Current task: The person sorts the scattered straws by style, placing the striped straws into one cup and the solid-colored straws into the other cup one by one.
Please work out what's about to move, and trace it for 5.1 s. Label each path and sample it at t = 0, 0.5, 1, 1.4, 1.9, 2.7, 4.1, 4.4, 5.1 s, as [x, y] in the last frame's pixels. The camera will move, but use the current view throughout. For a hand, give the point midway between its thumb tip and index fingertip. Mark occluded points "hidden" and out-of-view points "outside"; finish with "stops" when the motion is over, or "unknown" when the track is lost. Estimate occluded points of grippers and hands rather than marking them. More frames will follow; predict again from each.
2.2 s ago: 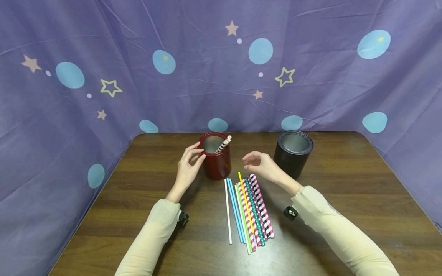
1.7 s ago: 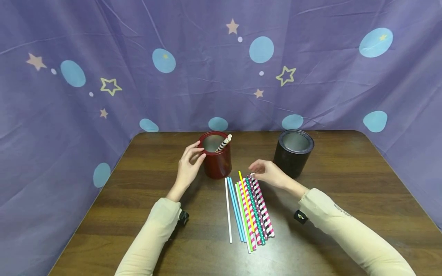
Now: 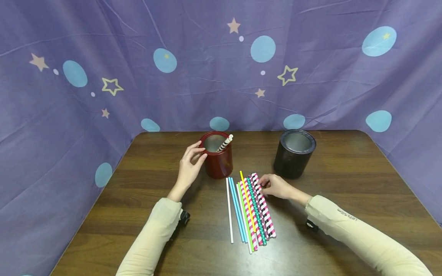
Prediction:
pink and white striped straw: [264, 203] [265, 203] [272, 203] [271, 203] [271, 202] [271, 195] [266, 170] [263, 163] [256, 152]
right hand: [255, 188] [255, 189] [255, 189] [255, 188] [255, 187] [257, 179] [256, 153] [255, 146] [254, 135]

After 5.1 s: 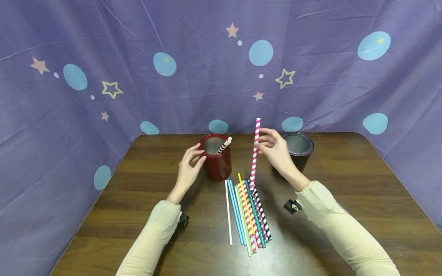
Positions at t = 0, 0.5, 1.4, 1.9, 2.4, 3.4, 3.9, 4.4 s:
pink and white striped straw: [255, 154] [252, 145] [248, 136] [242, 135] [235, 138] [223, 144] stops
right hand: [253, 137] [251, 132] [250, 129] [245, 128] [239, 131] [231, 143] [239, 153] [242, 164]

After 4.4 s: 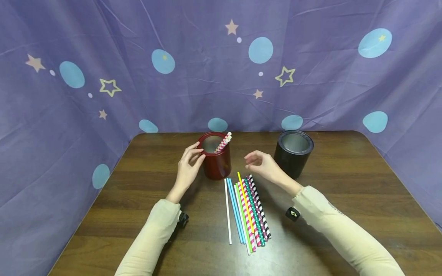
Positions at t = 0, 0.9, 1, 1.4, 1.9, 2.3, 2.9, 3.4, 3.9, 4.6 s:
black and white striped straw: [260, 206] [260, 206] [260, 206] [260, 206] [260, 206] [260, 205] [265, 204] [266, 204] [266, 204] [266, 199]
right hand: [241, 163] [247, 181] [248, 182] [250, 186] [250, 189] [247, 190] [250, 191] [250, 191] [250, 190] [251, 184]

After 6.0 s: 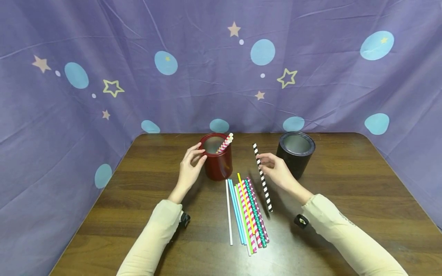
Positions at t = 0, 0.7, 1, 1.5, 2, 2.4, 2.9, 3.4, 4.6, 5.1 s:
black and white striped straw: [263, 178] [259, 168] [257, 163] [252, 154] [247, 145] [244, 137] [241, 132] [235, 136] [217, 149] [217, 149]
right hand: [253, 162] [253, 153] [252, 148] [249, 139] [246, 130] [244, 127] [242, 126] [238, 130] [231, 146] [235, 161]

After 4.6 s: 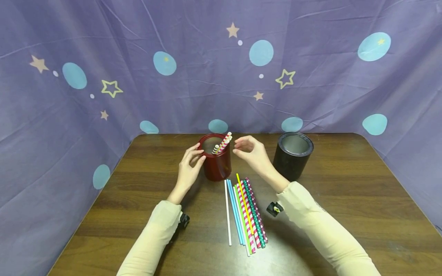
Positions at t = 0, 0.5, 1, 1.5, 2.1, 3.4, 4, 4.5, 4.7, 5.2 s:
purple polka-dot straw: [257, 210] [257, 210] [257, 210] [257, 210] [257, 210] [259, 209] [265, 207] [266, 205] [266, 203] [265, 197]
right hand: [230, 146] [233, 162] [237, 172] [241, 180] [245, 188] [246, 194] [247, 194] [250, 191] [250, 189] [251, 182]

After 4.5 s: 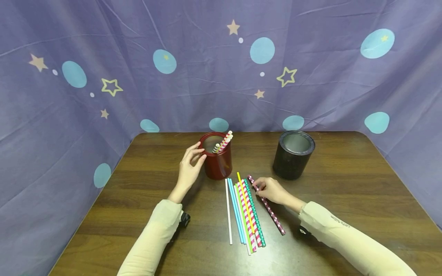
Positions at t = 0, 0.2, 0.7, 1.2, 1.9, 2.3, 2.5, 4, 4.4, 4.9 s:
purple polka-dot straw: [267, 205] [266, 203] [266, 196] [264, 190] [260, 177] [257, 167] [256, 163] [243, 139] [239, 139] [234, 139]
right hand: [251, 190] [251, 188] [252, 181] [251, 173] [253, 161] [253, 156] [252, 154] [244, 135] [240, 134] [234, 134]

